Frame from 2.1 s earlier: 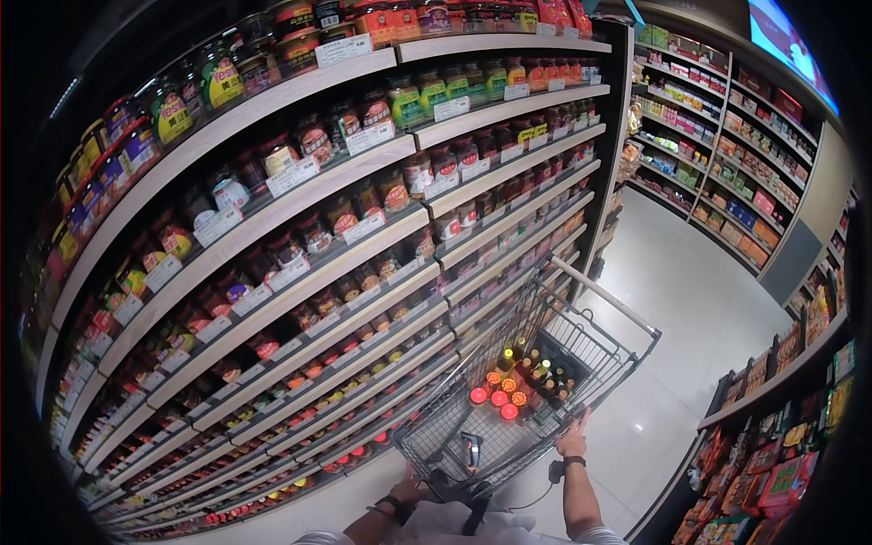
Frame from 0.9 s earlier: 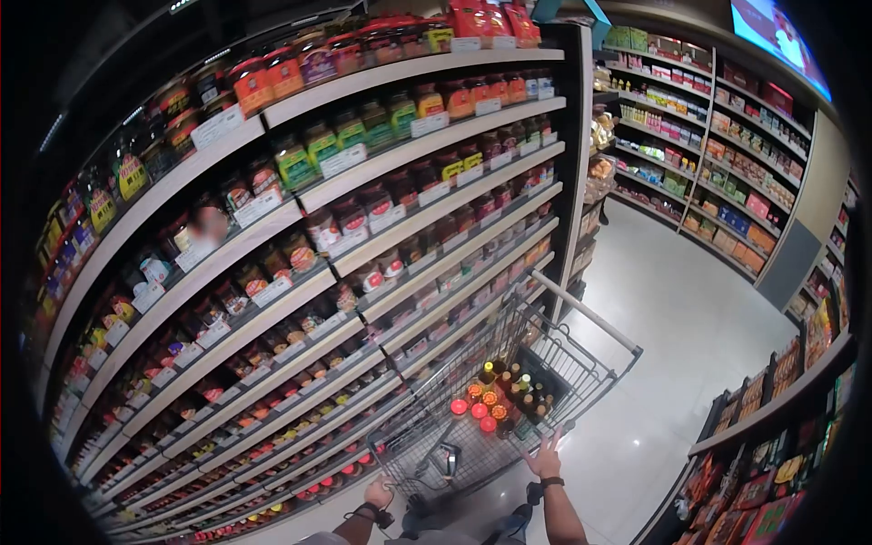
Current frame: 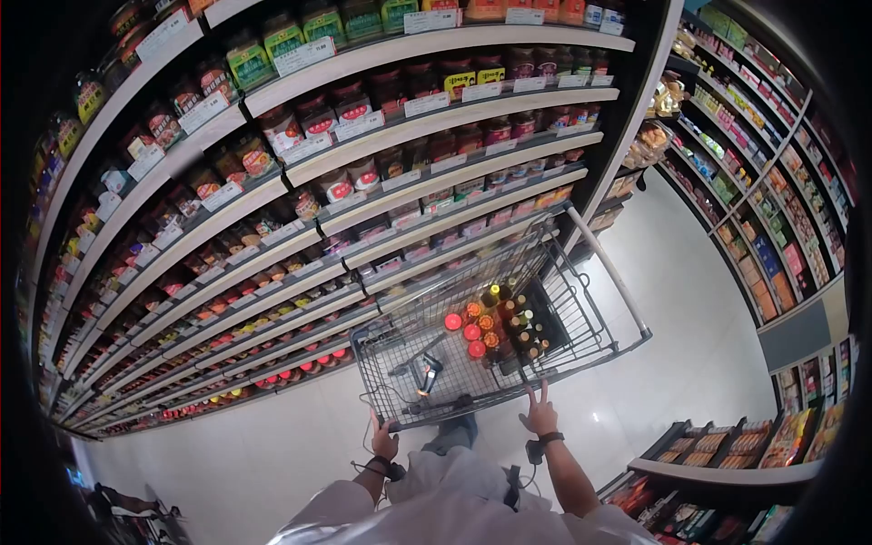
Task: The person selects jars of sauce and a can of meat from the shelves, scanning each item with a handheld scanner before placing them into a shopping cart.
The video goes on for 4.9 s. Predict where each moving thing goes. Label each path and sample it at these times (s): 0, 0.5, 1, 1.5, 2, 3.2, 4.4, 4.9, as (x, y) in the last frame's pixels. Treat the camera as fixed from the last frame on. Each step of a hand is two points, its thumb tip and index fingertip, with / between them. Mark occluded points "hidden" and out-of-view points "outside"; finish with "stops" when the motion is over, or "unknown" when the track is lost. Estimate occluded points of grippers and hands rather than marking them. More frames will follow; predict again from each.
metal shopping cart: (484, 330) (506, 318) (523, 314) (526, 315) (518, 318) (517, 324) (509, 328) (556, 286)
red-lidded sauce jar with black label: (424, 79) (424, 79) (424, 79) (424, 79) (424, 79) (420, 83) (439, 110) (556, 293)
left hand: (399, 437)/(395, 421) (427, 430)/(419, 416) (472, 416)/(463, 413) (479, 412)/(466, 414) (475, 416)/(459, 407) (478, 419)/(465, 413) (471, 412)/(460, 405) (566, 335)/(523, 265)
right hand: (520, 417)/(528, 386) (576, 366)/(576, 356) (587, 356)/(586, 351) (570, 153)/(562, 151) (438, 87)/(430, 64) (403, 85)/(410, 81) (443, 134)/(442, 98) (559, 266)/(550, 254)

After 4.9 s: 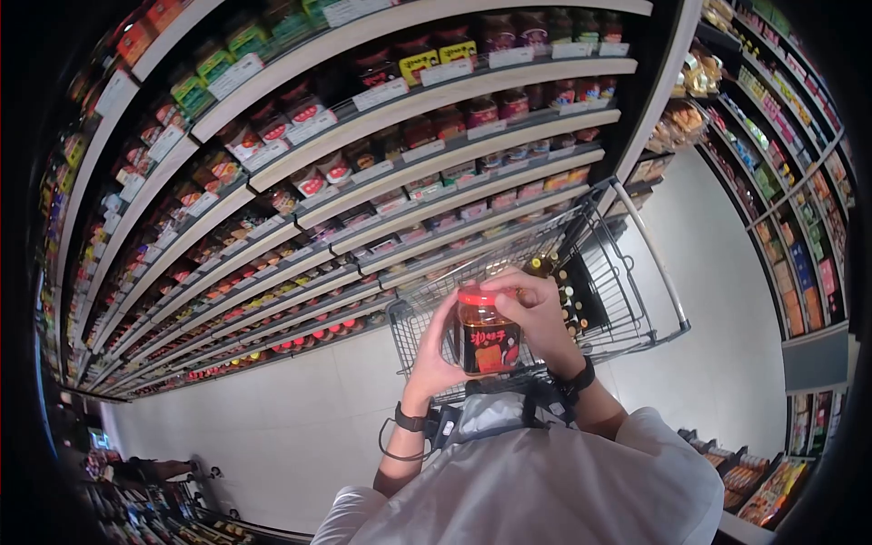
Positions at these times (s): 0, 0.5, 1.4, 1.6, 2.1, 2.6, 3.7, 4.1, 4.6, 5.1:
metal shopping cart: (531, 297) (531, 297) (531, 297) (531, 297) (531, 297) (531, 297) (522, 306) (518, 309) (523, 302) (526, 302)
red-lidded sauce jar with black label: (486, 331) (533, 338) (542, 339) (544, 338) (536, 341) (516, 328) (550, 340) (530, 342) (530, 346) (518, 350)
left hand: (499, 374)/(460, 290) (542, 370)/(524, 303) (547, 372)/(527, 296) (550, 369)/(533, 294) (544, 370)/(539, 299) (505, 362)/(500, 297) (442, 390)/(422, 380) (438, 397)/(432, 390) stops
right hand: (492, 301)/(484, 285) (569, 291)/(528, 296) (567, 293)/(531, 298) (568, 292)/(534, 296) (562, 299)/(534, 299) (568, 294)/(548, 280) (541, 341)/(558, 327) (526, 347)/(539, 330) (528, 347)/(537, 341) (515, 353)/(518, 341)

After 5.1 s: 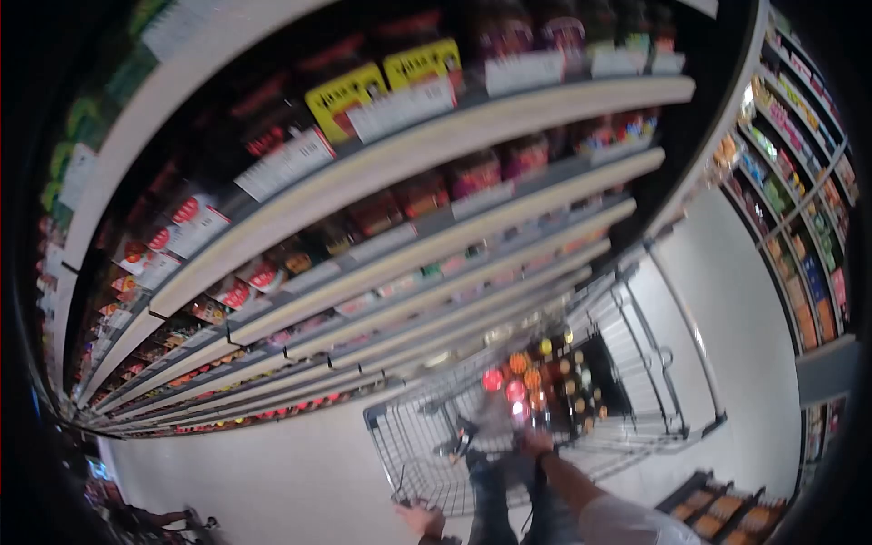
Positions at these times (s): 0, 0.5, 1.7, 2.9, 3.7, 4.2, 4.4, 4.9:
metal shopping cart: (534, 395) (535, 396) (536, 394) (520, 389) (558, 402) stops
red-lidded sauce jar with black label: (525, 439) (493, 423) (494, 411) (494, 411) hidden hidden hidden hidden
red-lidded sauce jar with yellow label: (420, 57) (420, 57) (420, 57) (413, 48) outside outside outside outside
left hand: (435, 508)/(424, 499) (431, 509)/(426, 503) (441, 507)/(423, 499) (438, 504)/(432, 493) outside/(417, 509) outside outside/(531, 542) outside
right hand: (521, 443)/(524, 428) (484, 433)/(492, 419) (556, 306)/(556, 306) (386, 66)/outside outside outside outside/(593, 541) outside

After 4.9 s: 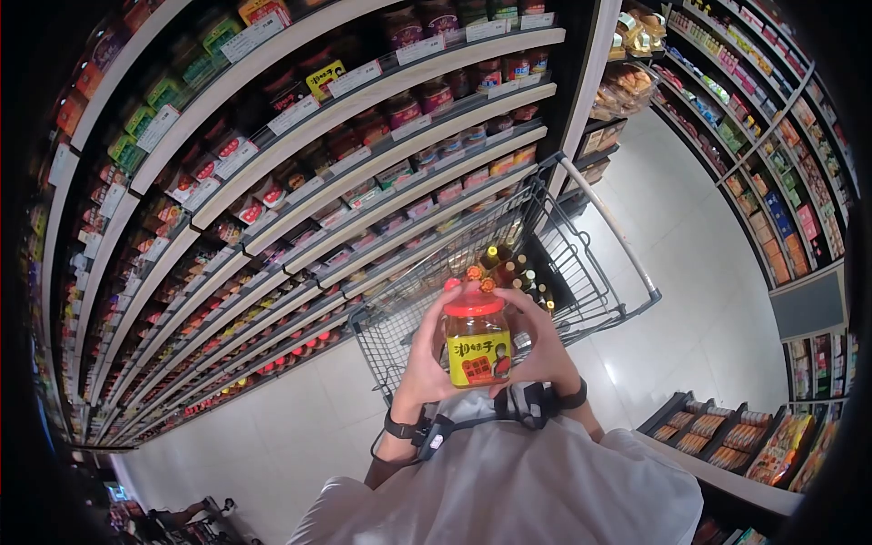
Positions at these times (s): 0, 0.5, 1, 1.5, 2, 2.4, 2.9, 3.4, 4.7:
red-lidded sauce jar with yellow label: (478, 342) (473, 335) (496, 334) (501, 333) (500, 333) (500, 334) (500, 335) (500, 334) (496, 323)
left hand: (496, 384)/(459, 288) (492, 364)/(458, 291) (510, 373)/(475, 299) (517, 373)/(492, 300) (514, 373)/(490, 304) (512, 374)/(488, 308) (510, 375)/(492, 315) (510, 375)/(488, 312) (510, 373)/(478, 285)
right hand: (488, 390)/(495, 291) (496, 380)/(490, 284) (527, 302)/(490, 285) (537, 300)/(500, 286) (533, 300)/(497, 284) (529, 302)/(495, 286) (502, 324)/(498, 285) (523, 305)/(496, 285) (527, 297)/(489, 294)

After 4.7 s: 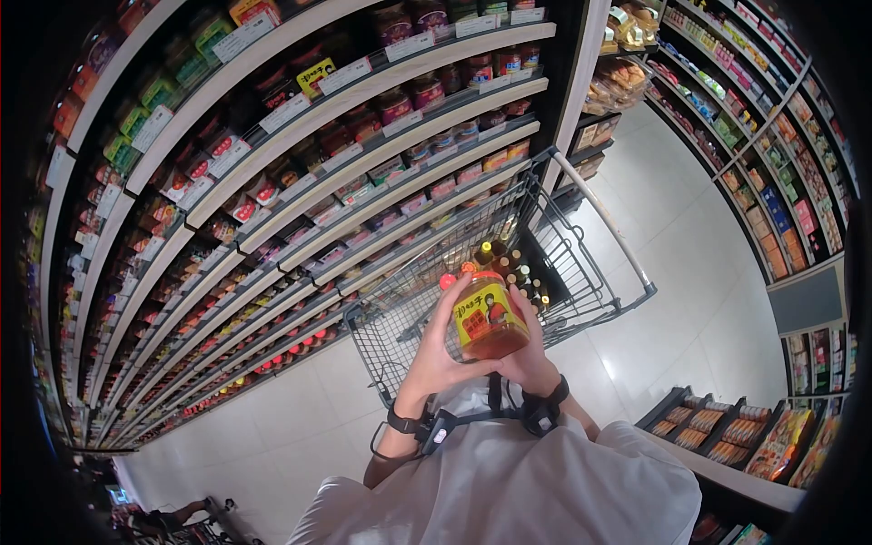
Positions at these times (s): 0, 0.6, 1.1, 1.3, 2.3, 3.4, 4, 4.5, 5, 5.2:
metal shopping cart: (493, 275) (493, 275) (493, 275) (493, 275) (493, 275) (493, 275) (493, 275) (481, 287) (485, 299) (486, 292)
red-lidded sauce jar with yellow label: (488, 317) (488, 316) (476, 329) (479, 328) (511, 306) (505, 315) (499, 302) (491, 331) (468, 327) (466, 326)
left hand: (501, 366)/(467, 278) (501, 359)/(473, 280) (491, 350)/(466, 288) (484, 351)/(468, 297) (503, 352)/(441, 265) (501, 354)/(477, 268) (480, 336)/(471, 287) (409, 401)/(376, 395) (404, 398)/(401, 406) (403, 399)/(396, 406)
right hand: (517, 290)/(479, 288) (515, 291)/(481, 286) (505, 297)/(474, 275) (505, 304)/(472, 276) (556, 275)/(479, 256) (533, 278)/(483, 276) (490, 298)/(501, 273) (475, 335)/(487, 310) (456, 326)/(467, 309) (454, 322)/(463, 307)

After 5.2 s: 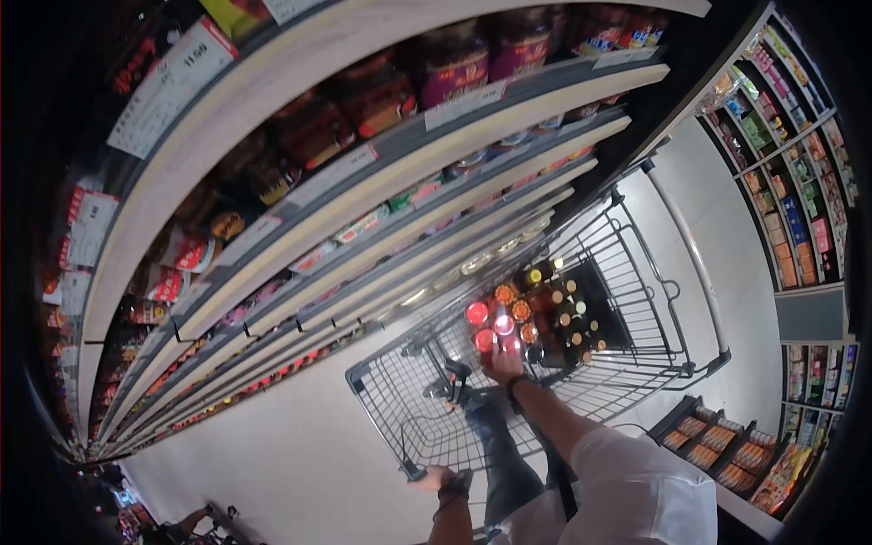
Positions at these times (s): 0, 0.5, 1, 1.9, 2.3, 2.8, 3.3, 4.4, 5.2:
metal shopping cart: (529, 331) (530, 340) (537, 357) (551, 340) (561, 343) (544, 329) (544, 328) (541, 340) (775, 394)
gold-lidded sauce jar with purple label: outside outside outside outside outside outside outside (843, 249) (771, 396)
left hand: (428, 463)/(418, 467) (427, 457)/(420, 466) (427, 456)/(405, 465) (424, 470)/(440, 449) (465, 457)/(466, 448) (498, 442)/(497, 435) (506, 452)/(502, 445) (496, 449)/(482, 446) (767, 441)/(774, 374)
right hand: (486, 366)/(497, 346) (487, 366)/(505, 351) (590, 398)/(596, 391) (600, 390)/(597, 388) (616, 398)/(612, 389) (703, 248)/(692, 242) unknown

